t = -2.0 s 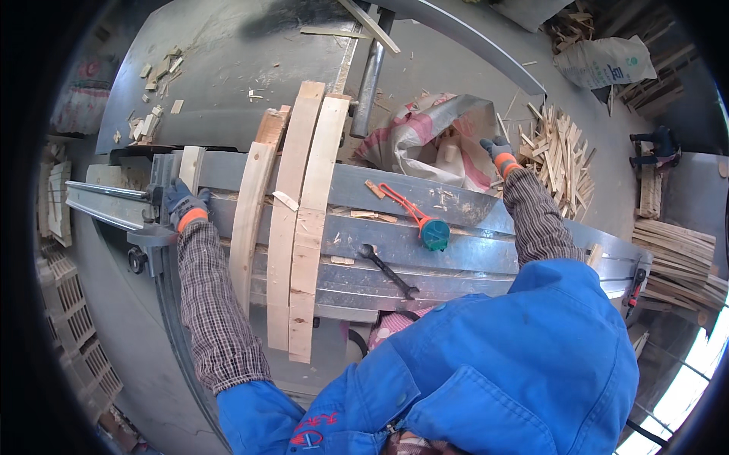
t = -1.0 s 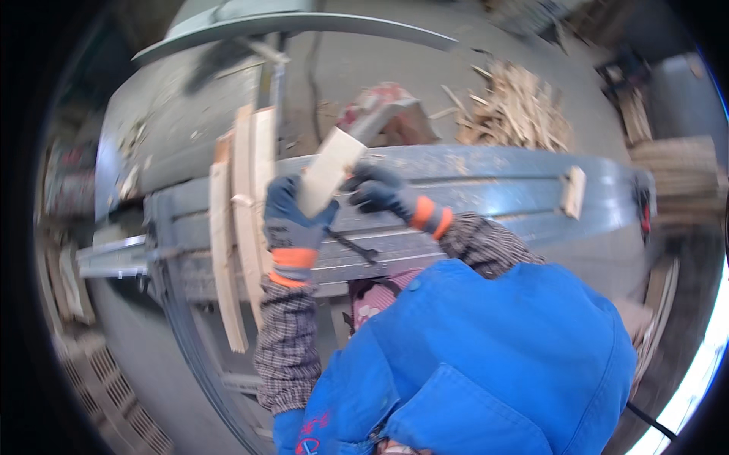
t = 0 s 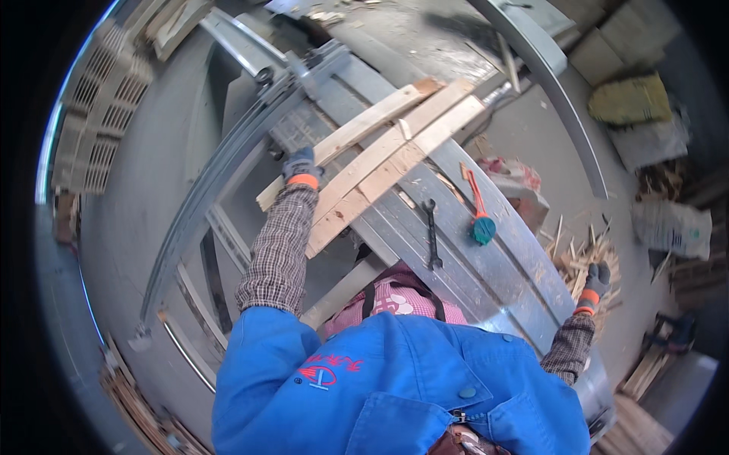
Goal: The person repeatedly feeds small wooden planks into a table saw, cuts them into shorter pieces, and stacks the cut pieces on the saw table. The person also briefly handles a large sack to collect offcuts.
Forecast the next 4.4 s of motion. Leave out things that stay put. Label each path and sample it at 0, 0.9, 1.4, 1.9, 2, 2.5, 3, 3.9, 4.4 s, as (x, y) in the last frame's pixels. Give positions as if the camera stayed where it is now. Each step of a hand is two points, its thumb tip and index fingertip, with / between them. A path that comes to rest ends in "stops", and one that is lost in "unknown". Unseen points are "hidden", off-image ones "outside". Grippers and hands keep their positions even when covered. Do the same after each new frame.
wooden plank with a rough brown end: (347, 136) (414, 87) (396, 63) (385, 52) (384, 53) (383, 53) (383, 53) (443, 50) (452, 65)
metal sliding saw table with fence: (427, 210) (427, 210) (427, 210) (432, 211) (433, 212) (429, 209) (431, 206) (430, 194) (426, 186)
left hand: (322, 170)/(309, 153) (401, 99)/(391, 80) (382, 74)/(363, 53) (364, 73)/(343, 50) (361, 74)/(345, 52) (361, 71)/(344, 49) (361, 70)/(345, 49) (361, 73)/(344, 49) (358, 72)/(351, 52)
right hand: (592, 266)/(601, 261) (452, 81)/(437, 62) (432, 57)/(418, 42) (412, 43)/(395, 30) (410, 47)/(395, 32) (408, 49)/(396, 33) (408, 48)/(395, 34) (444, 57)/(429, 43) (456, 75)/(439, 59)

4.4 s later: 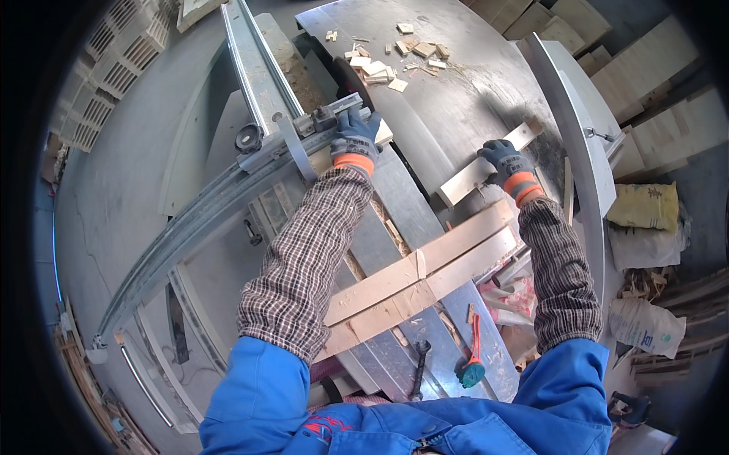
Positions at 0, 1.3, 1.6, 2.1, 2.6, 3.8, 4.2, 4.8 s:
wooden plank with a rough brown end: (490, 162) (398, 133) (397, 131) (390, 130) (391, 129) (458, 121) (474, 144) (471, 133)
short cut wooden piece: (367, 140) (386, 220) stops
left hand: (377, 145)/(375, 115) (389, 179)/(370, 146) (370, 159)/(350, 115) (366, 152)/(351, 113) (370, 154)/(349, 115) (366, 155)/(354, 113) (366, 160)/(364, 134) (376, 166)/(359, 144)
right hand: (493, 180)/(479, 153) (423, 140)/(423, 101) (431, 134)/(421, 108) (426, 131)/(415, 106) (427, 128)/(416, 105) (461, 135)/(468, 131) (489, 164)/(485, 166) (494, 155)/(484, 154)

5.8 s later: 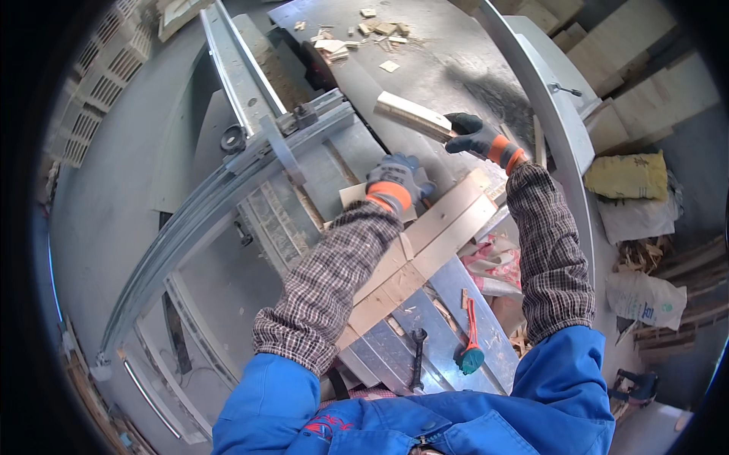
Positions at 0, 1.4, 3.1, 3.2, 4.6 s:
wooden plank with a rough brown end: (418, 119) (352, 131) (346, 138) (348, 138) (354, 161)
bunch of small wood offcuts: (334, 49) (334, 49) (362, 79) (365, 79) (524, 213)
metal sliding saw table with fence: (418, 307) (419, 303) (399, 303) (399, 302) (422, 314)
left hand: (429, 188)/(411, 165) (341, 149)/(331, 111) (331, 145)/(328, 113) (333, 145)/(329, 113) (353, 140)/(342, 135)
right hand: (448, 148)/(441, 121) (411, 149)/(409, 138) (377, 90)/(369, 73) (377, 89)/(370, 72) (524, 213)/(506, 216)

